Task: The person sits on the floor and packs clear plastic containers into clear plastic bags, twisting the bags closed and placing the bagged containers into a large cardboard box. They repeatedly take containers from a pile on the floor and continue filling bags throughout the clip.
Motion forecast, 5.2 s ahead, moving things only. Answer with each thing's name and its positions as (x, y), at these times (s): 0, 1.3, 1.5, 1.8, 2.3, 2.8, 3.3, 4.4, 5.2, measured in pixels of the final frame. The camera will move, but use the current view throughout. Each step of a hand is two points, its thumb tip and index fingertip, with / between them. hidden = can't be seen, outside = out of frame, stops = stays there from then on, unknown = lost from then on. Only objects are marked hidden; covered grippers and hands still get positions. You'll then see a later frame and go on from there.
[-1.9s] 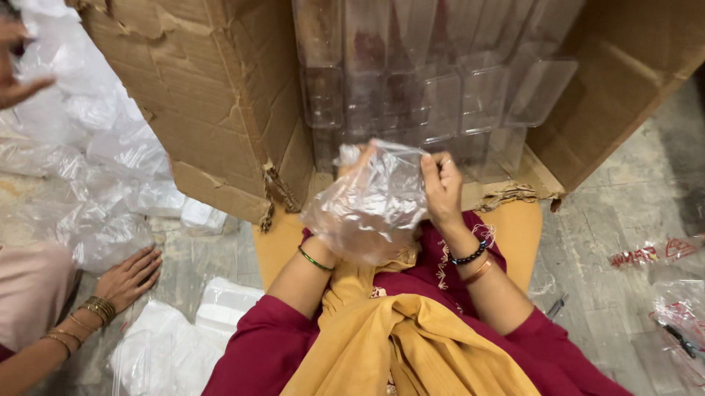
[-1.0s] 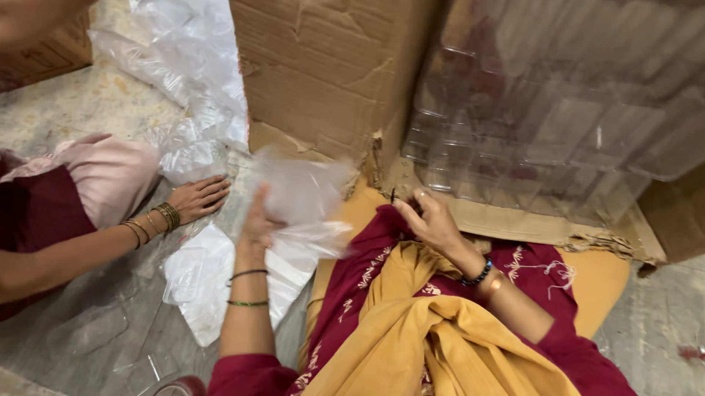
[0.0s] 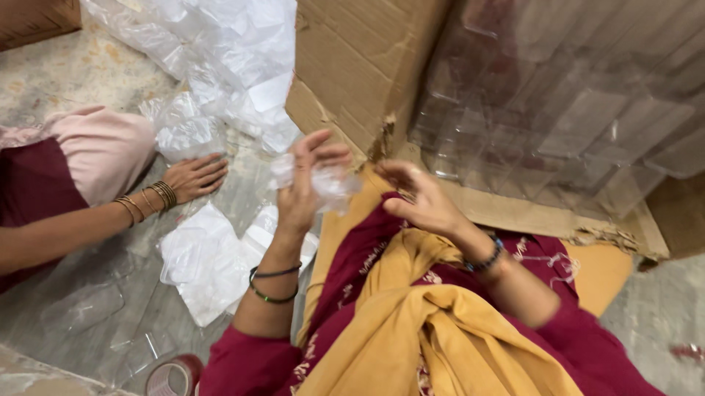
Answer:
clear plastic bag with container: (319, 181) (439, 216) (448, 220) (450, 219) (483, 200) (554, 130) (487, 205) (435, 229) (258, 98)
left hand: (297, 150)/(322, 138) (462, 171)/(455, 185) (457, 181)/(463, 194) (466, 175)/(455, 196) (476, 144)/(480, 145) (552, 63)/(550, 67) (470, 170)/(479, 164) (406, 170)/(422, 188) (235, 91)/(250, 105)
right hand: (388, 196)/(389, 176) (485, 181)/(482, 181) (499, 178)/(490, 184) (499, 205)/(484, 195) (539, 173)/(536, 165) (613, 84)/(595, 104) (527, 181)/(517, 186) (465, 184)/(459, 193) (395, 189)/(402, 187)

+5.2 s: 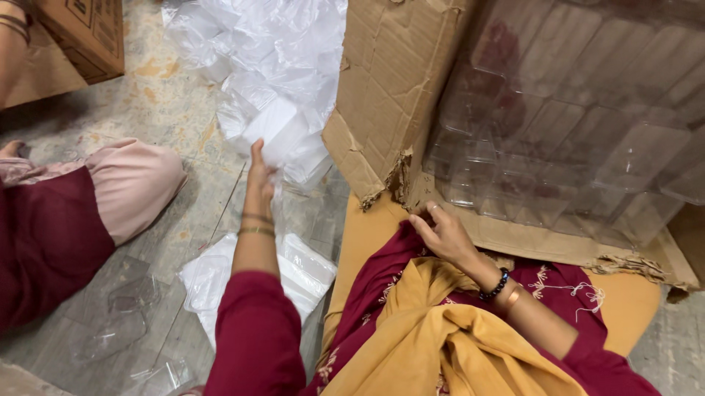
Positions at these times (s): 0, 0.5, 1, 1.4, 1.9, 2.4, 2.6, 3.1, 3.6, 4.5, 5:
clear plastic bag: (277, 204) (365, 189) (450, 207) (448, 209) (454, 218) (465, 232) (470, 227) (481, 234) (506, 266) (491, 220) (463, 255)
left hand: (260, 126)/(272, 138) (343, 160)/(374, 145) (452, 156)/(493, 159) (450, 155)/(484, 157) (473, 163)/(479, 173) (492, 204)/(481, 211) (499, 210)/(493, 214) (494, 217)/(492, 230) (478, 238)/(493, 236) (520, 194)/(524, 204) (482, 215)/(500, 233)
right hand: (412, 217)/(418, 214) (398, 211)/(398, 190) (466, 215)/(466, 210) (476, 239)/(493, 210) (470, 243)/(492, 208) (509, 216)/(507, 209) (513, 215)/(510, 211) (533, 218)/(524, 221) (590, 275)/(578, 264) (548, 216)/(533, 224) (530, 230)/(523, 240)

